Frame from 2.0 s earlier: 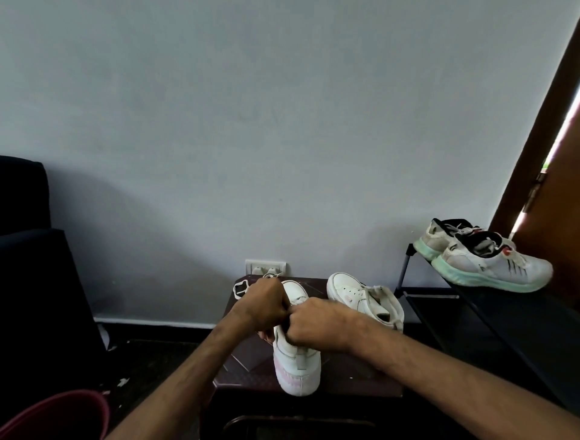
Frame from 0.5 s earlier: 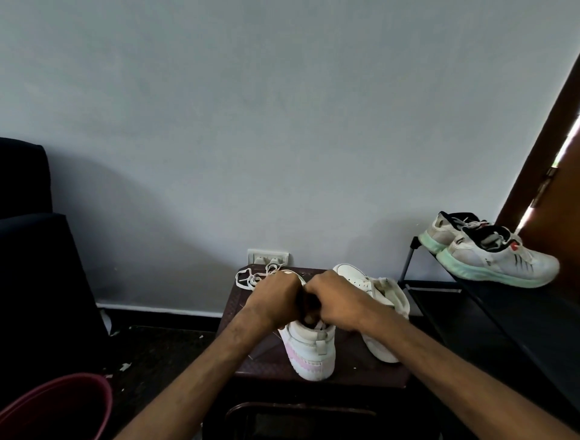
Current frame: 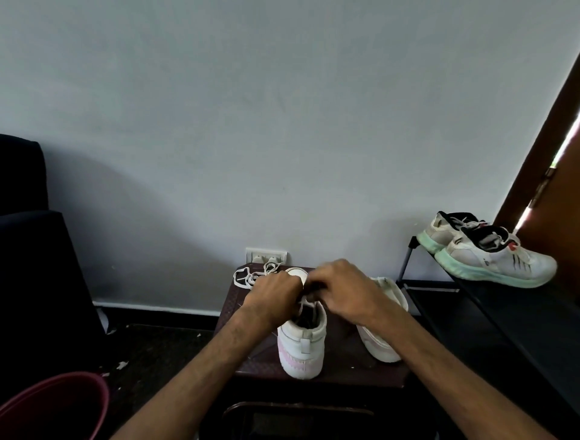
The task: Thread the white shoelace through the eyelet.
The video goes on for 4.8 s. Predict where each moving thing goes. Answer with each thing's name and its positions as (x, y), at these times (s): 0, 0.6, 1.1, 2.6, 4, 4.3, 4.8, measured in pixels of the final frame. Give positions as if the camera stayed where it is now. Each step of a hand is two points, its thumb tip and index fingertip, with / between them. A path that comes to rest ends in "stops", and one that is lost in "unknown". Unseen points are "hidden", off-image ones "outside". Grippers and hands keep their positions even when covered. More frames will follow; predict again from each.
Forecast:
white high-top sneaker: (301, 331) (298, 326) (294, 319) (302, 312) (256, 301) (256, 303) (251, 298)
white high-top sneaker: (385, 313) (385, 313) (385, 313) (385, 313) (385, 313) (385, 313) (335, 328)
white shoelace: (252, 275) (252, 275) (274, 247) (379, 178) (416, 220) (406, 209) (372, 240)
left hand: (294, 294)/(289, 287) (253, 282)/(256, 273) (256, 281)/(252, 282) (334, 316)/(303, 290) (253, 281)/(254, 267) (252, 282)/(253, 270) (349, 283)/(329, 281)
right hand: (315, 295)/(305, 290) (296, 312)/(301, 307) (297, 311)/(280, 288) (392, 179)/(392, 182) (370, 173)/(364, 182) (376, 159)/(368, 170) (351, 244)/(349, 252)

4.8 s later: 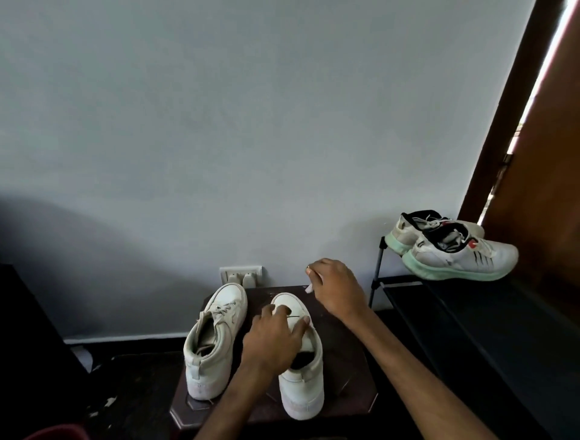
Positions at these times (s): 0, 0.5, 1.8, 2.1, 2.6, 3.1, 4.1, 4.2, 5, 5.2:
white high-top sneaker: (301, 358) (280, 362) (283, 364) (288, 361) (286, 359) (288, 358) (284, 361) (287, 362) (311, 358) (310, 358)
white shoelace: (310, 288) (318, 310) (297, 319) (328, 334) (280, 314) (324, 336) (282, 311) (282, 311) (292, 307) (291, 306)
left hand: (307, 314)/(291, 311) (310, 340)/(300, 326) (290, 328)/(291, 318) (285, 327)/(285, 318) (265, 324)/(264, 324) (265, 313)/(268, 315) (266, 314)/(268, 311) (274, 317)/(279, 317) (263, 318)/(268, 317) (286, 316)/(286, 317)
right hand: (309, 268)/(309, 275) (315, 312)/(315, 309) (302, 328)/(296, 314) (298, 324)/(306, 319) (291, 319)/(294, 308) (296, 319)/(298, 315) (283, 317)/(288, 306) (282, 320)/(289, 308) (295, 311)/(286, 310) (297, 309)/(287, 307)

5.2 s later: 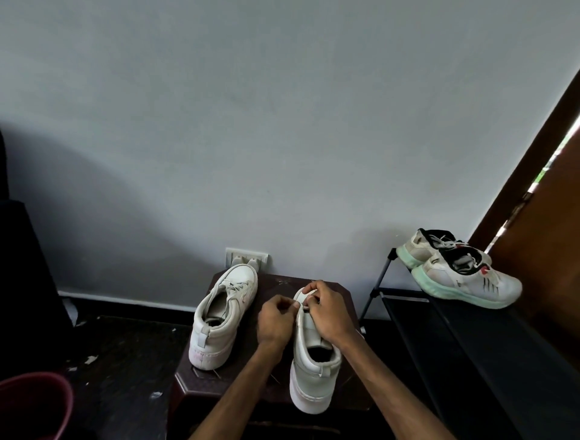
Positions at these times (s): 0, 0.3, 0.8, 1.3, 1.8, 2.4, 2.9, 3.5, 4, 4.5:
white shoelace: (305, 297) (286, 300) (296, 298) (296, 291) (297, 310) (309, 307) (300, 303) (321, 312) (318, 312) (311, 309)
left hand: (297, 305)/(297, 307) (266, 291)/(270, 295) (289, 305)/(293, 296) (282, 267)/(296, 257) (288, 302)/(284, 302) (299, 294)/(295, 299) (289, 297)/(288, 308) (305, 304)/(308, 302) (299, 305)/(299, 308) (288, 305)/(298, 312)
right hand: (311, 300)/(302, 296) (314, 297)/(305, 292) (302, 300)/(304, 289) (302, 306)/(303, 290) (315, 301)/(317, 288) (324, 319)/(315, 303) (328, 323)/(317, 303) (338, 316)/(336, 312) (333, 314)/(336, 314) (324, 309)/(345, 325)

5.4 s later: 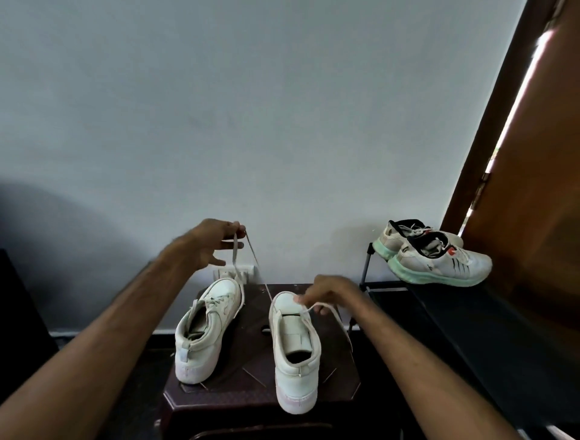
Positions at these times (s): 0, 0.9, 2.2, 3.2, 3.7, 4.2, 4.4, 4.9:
white high-top sneaker: (295, 350) (287, 346) (276, 362) (276, 362) (276, 362) (280, 349) (280, 349) (286, 357)
white shoelace: (256, 263) (229, 229) (253, 281) (265, 168) (284, 324) (298, 328) (303, 325) (303, 321)
left hand: (239, 226)/(246, 232) (195, 166)/(199, 165) (239, 239)/(241, 248) (282, 49)/(290, 20) (274, 283)/(265, 291) (277, 312)/(271, 314) (274, 309)/(267, 316) (267, 297)/(266, 312)
right hand: (294, 304)/(307, 309) (294, 321)/(285, 305) (280, 293)/(306, 307) (316, 39)/(309, 68) (320, 280)/(334, 261) (302, 309)/(305, 314) (328, 306)/(331, 306) (324, 314)/(333, 313)

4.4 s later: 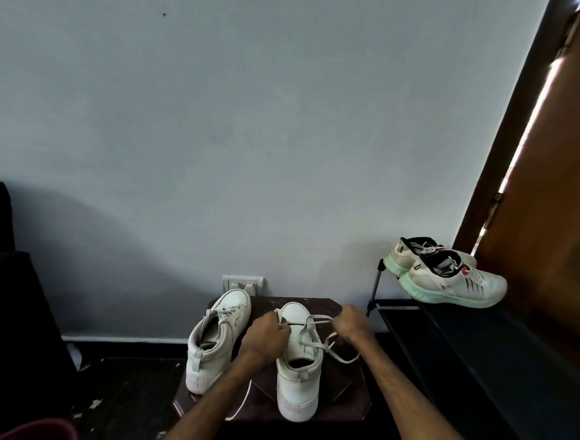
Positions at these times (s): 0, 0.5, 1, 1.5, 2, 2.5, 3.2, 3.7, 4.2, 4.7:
white shoelace: (313, 339) (313, 336) (273, 331) (274, 329) (268, 224) (312, 152) (314, 144) (312, 145) (279, 330) (286, 323)
left hand: (285, 322)/(278, 329) (279, 310)/(277, 324) (267, 274)/(271, 279) (258, 256)/(269, 243) (286, 65)/(291, 76) outside outside outside (225, 136)/(224, 144) (288, 326)/(276, 337)
right hand: (338, 321)/(341, 322) (334, 329)/(343, 329) (343, 337)/(336, 336) (365, 287)/(361, 279) (381, 95)/(376, 101) outside outside outside (438, 57)/(439, 43) (295, 319)/(296, 308)

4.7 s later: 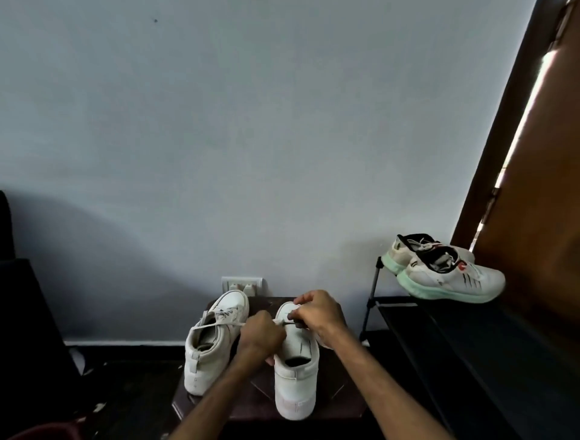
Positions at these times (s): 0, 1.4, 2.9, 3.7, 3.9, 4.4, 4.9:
white high-top sneaker: (295, 360) (288, 365) (309, 359) stops
white shoelace: (283, 323) (267, 342) (267, 303) (246, 297) (223, 293) (233, 330) (266, 291)
left hand: (285, 326)/(274, 337) (268, 347)/(274, 352) (242, 288)/(248, 289) (214, 269)/(208, 262) (125, 241)/(119, 244) (165, 300)/(167, 309) (265, 359)/(260, 373)
right hand: (292, 319)/(293, 309) (282, 346)/(280, 320) (307, 340)/(309, 317) (297, 342)/(298, 317) (296, 340)/(298, 317) (292, 332)/(286, 323) (246, 266)/(249, 278)

